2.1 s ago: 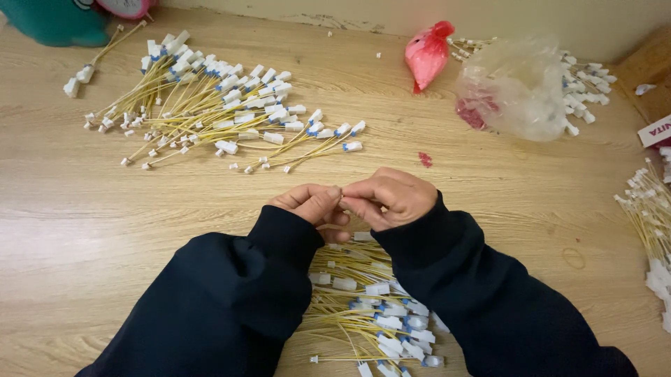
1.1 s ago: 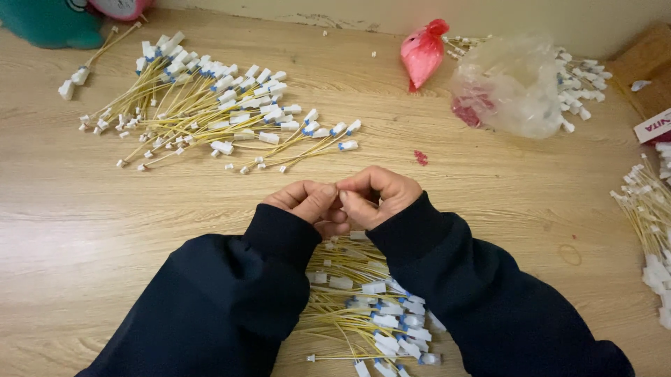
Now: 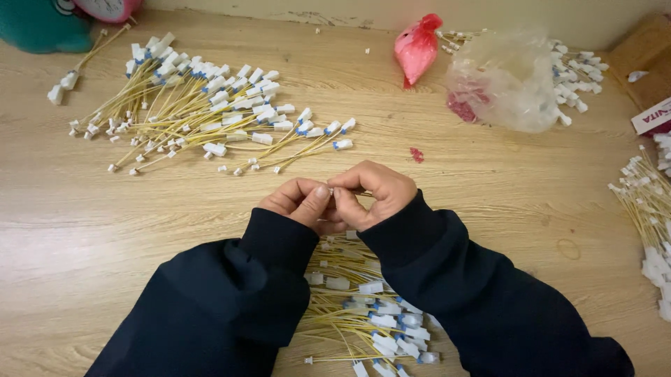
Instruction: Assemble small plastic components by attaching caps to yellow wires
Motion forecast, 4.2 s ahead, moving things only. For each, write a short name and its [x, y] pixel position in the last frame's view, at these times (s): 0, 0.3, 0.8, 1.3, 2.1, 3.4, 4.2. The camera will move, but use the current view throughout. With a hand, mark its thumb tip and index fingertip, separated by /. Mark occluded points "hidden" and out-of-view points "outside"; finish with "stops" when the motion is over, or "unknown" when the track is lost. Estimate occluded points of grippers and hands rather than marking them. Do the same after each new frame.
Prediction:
yellow wire with white connectors: [365, 194] [365, 187] [305, 150] stops
yellow wire with white connectors: [328, 236] [328, 236] [328, 237] [360, 197] [414, 156] [385, 172] [346, 170]
left hand: [325, 188]/[328, 196] [321, 179]/[321, 188] [281, 159]/[261, 146] [313, 179]/[322, 179] [333, 214]/[332, 199] [327, 197]/[326, 180] [306, 181]/[304, 184]
right hand: [337, 187]/[332, 181] [337, 177]/[331, 172] [362, 242]/[356, 225] [401, 191]/[398, 178] [464, 144]/[458, 138] [452, 156]/[448, 142] [434, 161]/[428, 153]

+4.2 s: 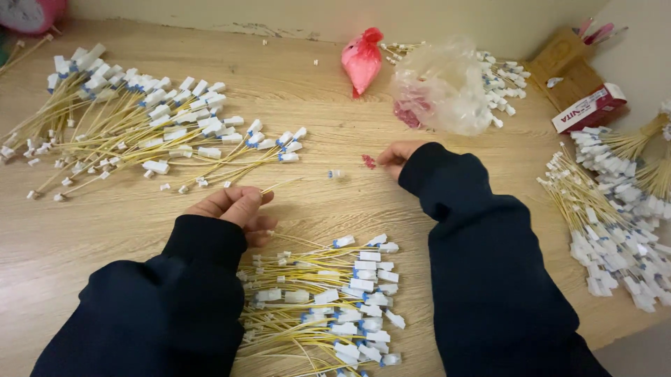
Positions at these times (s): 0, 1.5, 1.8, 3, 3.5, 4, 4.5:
yellow wire with white connectors: [299, 179] [293, 170] [294, 170] [301, 202] [307, 191] [305, 188] [312, 194]
left hand: [259, 193]/[258, 197] [252, 188]/[251, 191] [254, 188]/[252, 192] [295, 210]/[294, 201] [291, 210]/[294, 203] [281, 199]/[288, 201] [284, 201]/[290, 203]
right hand: [387, 166]/[380, 158] [385, 182]/[379, 174] [380, 177]/[375, 169] [304, 189]/[306, 197] [297, 205]/[285, 200] [292, 213]/[274, 204] [295, 206]/[284, 193]

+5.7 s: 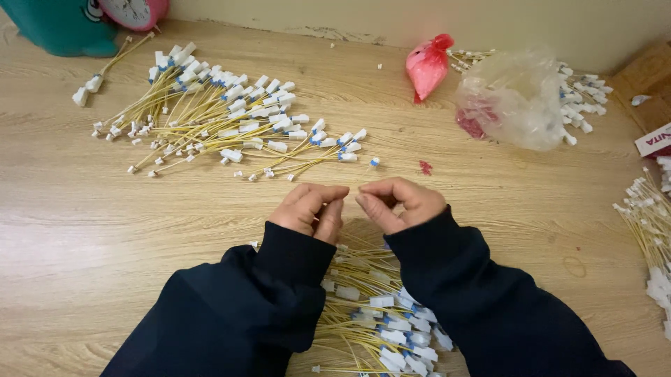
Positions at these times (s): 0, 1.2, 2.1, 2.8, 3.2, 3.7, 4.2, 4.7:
yellow wire with white connectors: [359, 185] [356, 206] stops
left hand: [335, 200]/[344, 192] [344, 197]/[346, 211] [341, 202]/[343, 208] [342, 204]/[342, 215] [345, 202]/[346, 211] [341, 199]/[343, 206] [350, 206]/[345, 214] [337, 213]/[336, 223]
right hand: [362, 197]/[365, 188] [356, 209]/[350, 204] [353, 207]/[348, 203] [357, 207]/[346, 198] [353, 210]/[345, 205] [353, 205]/[352, 210] [360, 217]/[350, 203] [354, 211]/[347, 200]

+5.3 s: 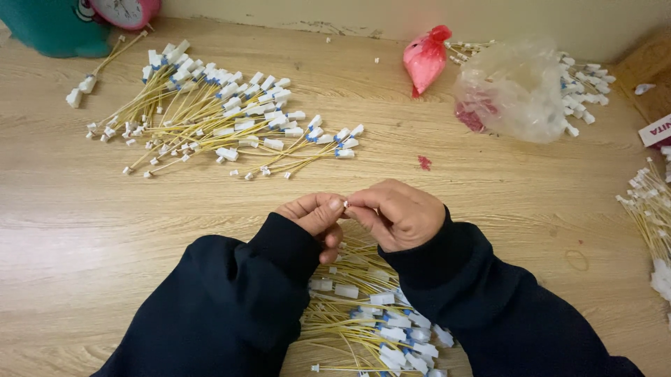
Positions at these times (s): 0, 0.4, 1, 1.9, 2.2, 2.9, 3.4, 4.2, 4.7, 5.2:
yellow wire with white connectors: [358, 207] [360, 210] [377, 220] [378, 218] [380, 211] [380, 211] [382, 204] [313, 159] stops
yellow wire with white connectors: hidden hidden hidden hidden hidden hidden hidden [364, 247] [382, 228] [390, 190]
left hand: [344, 205]/[346, 212] [342, 200]/[345, 206] [349, 210]/[348, 220] [344, 210]/[347, 209] [338, 199]/[344, 199] [338, 203]/[344, 204] [341, 193]/[345, 196] [333, 205]/[337, 191] [349, 247]/[353, 234] [323, 233]/[312, 205]
right hand: [350, 205]/[345, 199] [353, 205]/[345, 202] [364, 224]/[384, 231] [353, 214]/[352, 208] [355, 208]/[351, 201] [356, 205]/[352, 201] [354, 194]/[348, 189] [393, 257]/[391, 238] [407, 214]/[405, 204] [444, 173]/[436, 171]

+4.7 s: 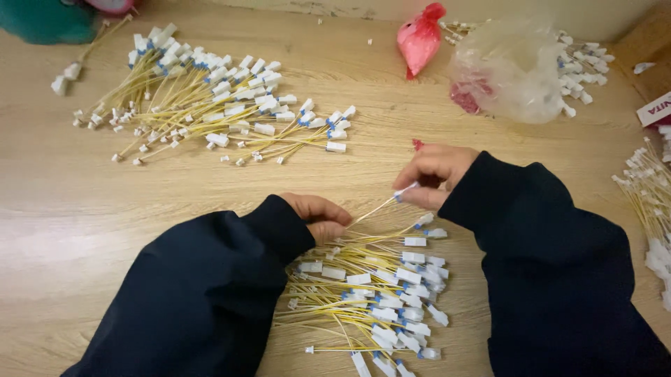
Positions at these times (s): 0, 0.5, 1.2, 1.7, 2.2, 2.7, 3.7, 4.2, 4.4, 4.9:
yellow wire with white connectors: [375, 209] [384, 172] [375, 181] [362, 186] [361, 184] [353, 178] [360, 189] [363, 198] stops
left hand: [343, 229]/[346, 216] [317, 217]/[305, 189] [317, 187]/[316, 170] [314, 192]/[313, 180] [314, 195]/[312, 186] [305, 185]/[301, 175] [309, 192]/[309, 187] [310, 196]/[311, 192] [314, 191]/[315, 187] [316, 192]/[317, 186]
right hand: [399, 195]/[397, 185] [437, 154]/[430, 152] [429, 163]/[421, 159] [411, 176]/[405, 182] [446, 163]/[438, 154] [434, 155]/[425, 153] [429, 161]/[426, 158] [420, 157]/[418, 152] stops

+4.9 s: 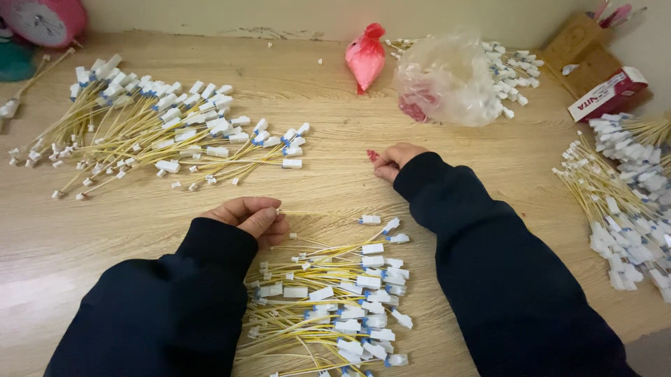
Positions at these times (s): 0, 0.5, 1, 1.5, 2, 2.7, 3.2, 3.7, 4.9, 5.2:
yellow wire with white connectors: [328, 214] [330, 219] [297, 224] [307, 232] [303, 231] [304, 214] [303, 215] [300, 217] [307, 218] [307, 218]
left hand: [276, 212]/[277, 206] [284, 217]/[285, 209] [287, 211]/[287, 211] [283, 216]/[285, 216] [282, 213]/[285, 216] [271, 204]/[272, 197] [277, 209]/[282, 213] stops
right hand: [375, 169]/[378, 165] [329, 185]/[328, 181] [287, 201]/[291, 205] [283, 216]/[281, 204] [283, 218]/[280, 206] [285, 212]/[281, 208] [285, 212]/[283, 210] [284, 210]/[282, 211] [284, 215]/[282, 211] [288, 215]/[281, 215]

